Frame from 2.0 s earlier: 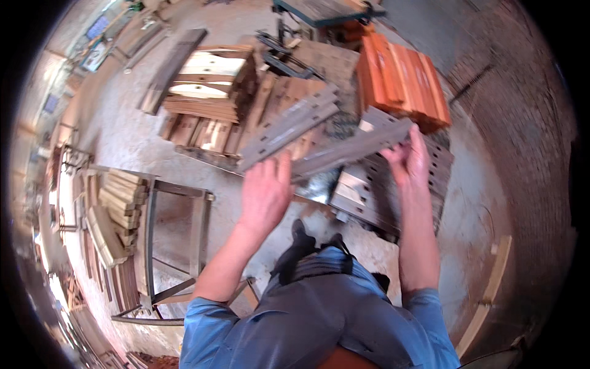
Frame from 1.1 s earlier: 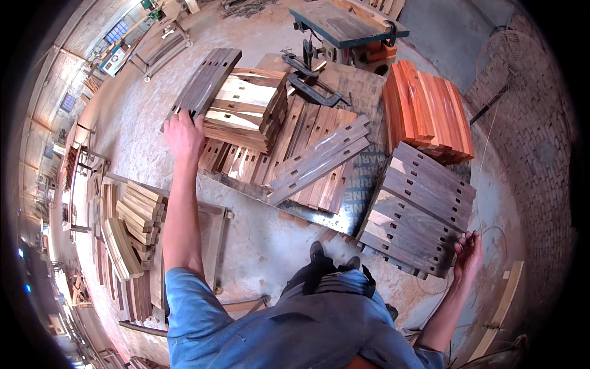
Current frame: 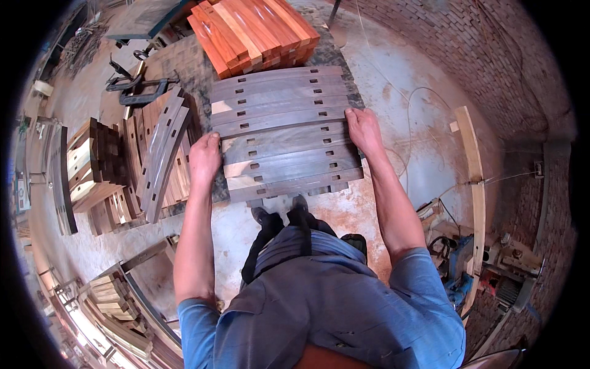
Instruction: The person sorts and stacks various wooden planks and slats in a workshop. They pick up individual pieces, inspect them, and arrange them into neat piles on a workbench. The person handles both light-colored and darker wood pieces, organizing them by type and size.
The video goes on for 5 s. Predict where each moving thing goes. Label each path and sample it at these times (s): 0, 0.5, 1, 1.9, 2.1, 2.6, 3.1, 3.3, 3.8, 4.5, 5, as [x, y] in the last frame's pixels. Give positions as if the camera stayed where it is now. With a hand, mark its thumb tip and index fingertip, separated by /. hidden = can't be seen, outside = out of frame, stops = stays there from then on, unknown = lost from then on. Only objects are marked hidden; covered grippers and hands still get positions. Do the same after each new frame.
dark slotted wooden slat: [282, 121] [286, 126] [271, 137] [186, 150] [87, 148] [67, 161] [66, 178] stops
dark slotted slat with pale edge: [281, 108] [281, 108] [281, 108] [281, 108] [281, 108] [281, 108] [279, 109] [278, 110] [270, 127] [235, 163] [193, 160]
left hand: [214, 135]/[215, 135] [216, 165]/[206, 144] [205, 183]/[196, 166] [172, 207]/[160, 193] [94, 192]/[86, 193] [74, 202]/[69, 203] [205, 127]/[199, 121] [217, 123]/[211, 122] [204, 175]/[192, 158] [200, 215]/[192, 199] [189, 204]/[175, 195]
right hand: [348, 112]/[351, 118] [362, 112]/[357, 97] [350, 106]/[345, 90] [275, 69]/[270, 60] [316, 74]/[309, 70] [370, 105]/[369, 101] [350, 105]/[352, 104] [345, 106]/[350, 104] [353, 98]/[353, 85] [290, 94]/[287, 101] [239, 109]/[243, 107]

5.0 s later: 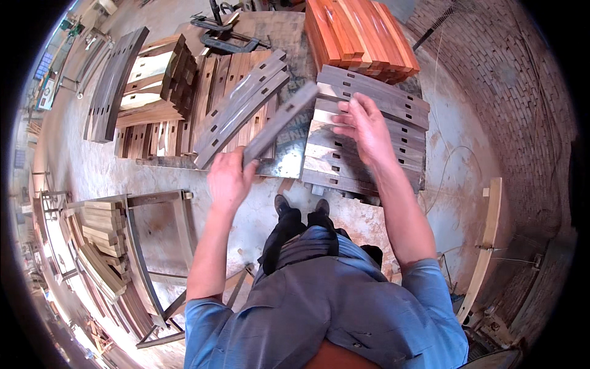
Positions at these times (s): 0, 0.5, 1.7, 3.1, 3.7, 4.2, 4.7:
dark slotted slat with pale edge: [277, 125] [257, 112] [250, 122] stops
dark slotted wooden slat: [371, 106] [371, 106] [366, 117] [133, 72] [129, 80] stops
dark slotted wooden slat: [373, 95] [373, 95] [373, 95] [373, 95] [369, 99] [371, 112] [329, 133]
left hand: [254, 165]/[243, 150] [241, 142]/[227, 121] [293, 134]/[294, 110] [120, 111]/[106, 107] [307, 89]/[297, 77] [314, 110]/[307, 91] [267, 164]/[264, 149]
right hand: [354, 100]/[349, 100] [412, 141]/[408, 136] [436, 121]/[436, 112] [428, 123]/[426, 122] [424, 114]/[427, 113] [435, 128]/[435, 119] [405, 106]/[400, 99]

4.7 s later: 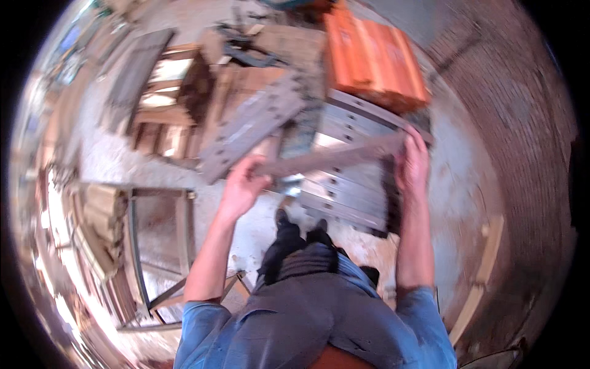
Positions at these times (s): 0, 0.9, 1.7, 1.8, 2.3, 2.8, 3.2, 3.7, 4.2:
dark slotted wooden slat: [330, 158] [160, 72] [154, 82] stops
dark slotted wooden slat: [380, 113] [380, 113] [382, 119] [383, 123] [362, 150] [242, 101] [178, 58] [165, 74] [165, 84]
left hand: [266, 180]/[265, 165] [144, 105]/[133, 107] [212, 152]/[208, 135] [230, 161]/[227, 144] [302, 175]/[308, 142] [224, 145]/[232, 148] [167, 106]/[154, 108] [154, 105]/[139, 99] [156, 130]/[132, 140]
right hand: [408, 138]/[405, 130] [408, 133]/[407, 128] [394, 132]/[400, 119] [396, 134]/[400, 121] [372, 150]/[372, 137] [414, 167]/[420, 156] [420, 180]/[423, 171] [415, 177]/[417, 169] [396, 166]/[402, 157]

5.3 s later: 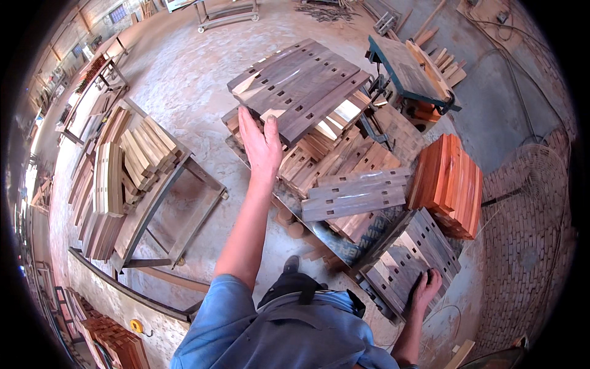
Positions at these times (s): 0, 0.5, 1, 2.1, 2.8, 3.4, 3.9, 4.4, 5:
dark slotted wooden slat: [317, 102] [317, 102] [317, 102] [325, 98] [280, 46] [279, 51] [270, 50] stops
dark slotted wooden slat: [326, 109] [326, 109] [332, 103] [336, 105] [290, 52] [285, 57] [279, 59] stops
left hand: [272, 118]/[244, 109] [251, 102]/[230, 94] [299, 133]/[302, 108] [318, 132]/[304, 116] [267, 71]/[254, 50] [259, 74]/[250, 54] [274, 59]/[272, 42] [356, 267]/[354, 255] [358, 272]/[355, 268]
right hand: [426, 275]/[431, 271] [427, 276]/[431, 272] [426, 276]/[430, 273] [424, 276]/[427, 274] [424, 277]/[427, 274] [424, 277]/[427, 274] [425, 277]/[431, 273] [413, 325]/[413, 324] [411, 331]/[408, 330]

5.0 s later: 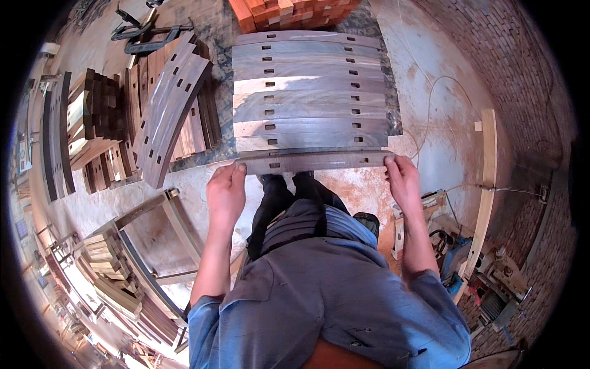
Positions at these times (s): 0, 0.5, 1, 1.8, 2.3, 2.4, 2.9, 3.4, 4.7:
dark slotted wooden slat: [312, 162] [300, 144] [238, 143] [50, 137] [50, 143] stops
dark slotted wooden slat: [311, 142] [311, 142] [311, 142] [311, 142] [311, 142] [308, 140] [311, 146] [296, 144] [59, 107]
left hand: [241, 168]/[240, 164] [227, 180]/[208, 158] [198, 190]/[180, 174] [51, 163]/[48, 170] [129, 145]/[122, 130] [202, 149]/[197, 139] [234, 154]/[235, 148] [220, 178]/[203, 158] [64, 175]/[61, 172]
right hand: [389, 159]/[389, 157] [405, 121]/[396, 103] [331, 65]/[309, 73] [400, 131]/[407, 125] [384, 136]/[386, 136] [383, 136]/[385, 141] [390, 142]/[388, 141] [391, 126]/[389, 101] [403, 95]/[404, 87]

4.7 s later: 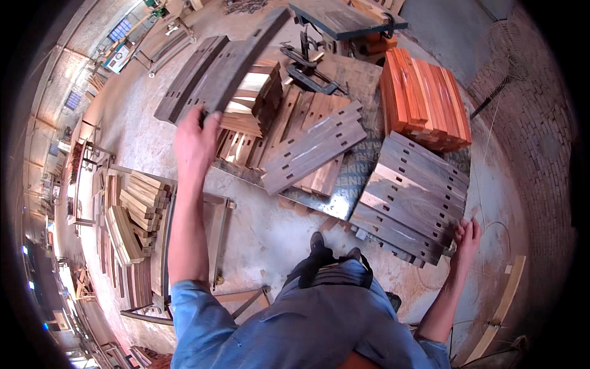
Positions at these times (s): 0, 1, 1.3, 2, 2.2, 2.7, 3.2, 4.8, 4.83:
dark slotted wooden slat: [242, 65] [201, 76] stops
dark slotted slat with pale corner: [407, 217] [407, 217] [406, 219] [416, 222] [408, 218] [385, 197] [231, 62] [235, 86] [235, 86]
left hand: [215, 116]/[207, 110] [185, 89]/[174, 83] [341, 185]/[336, 173] [355, 212]/[355, 190] [339, 211]/[339, 196] [327, 215]/[325, 191] [215, 100]/[201, 96] [342, 213]/[350, 196] [338, 214]/[347, 197]
right hand: [470, 223]/[471, 218] [447, 240]/[446, 240] [445, 240]/[444, 245] [461, 241]/[464, 232] [461, 230]/[464, 218] [435, 186]/[433, 176] [469, 213]/[468, 206] [463, 227]/[466, 216] [463, 225]/[465, 214]

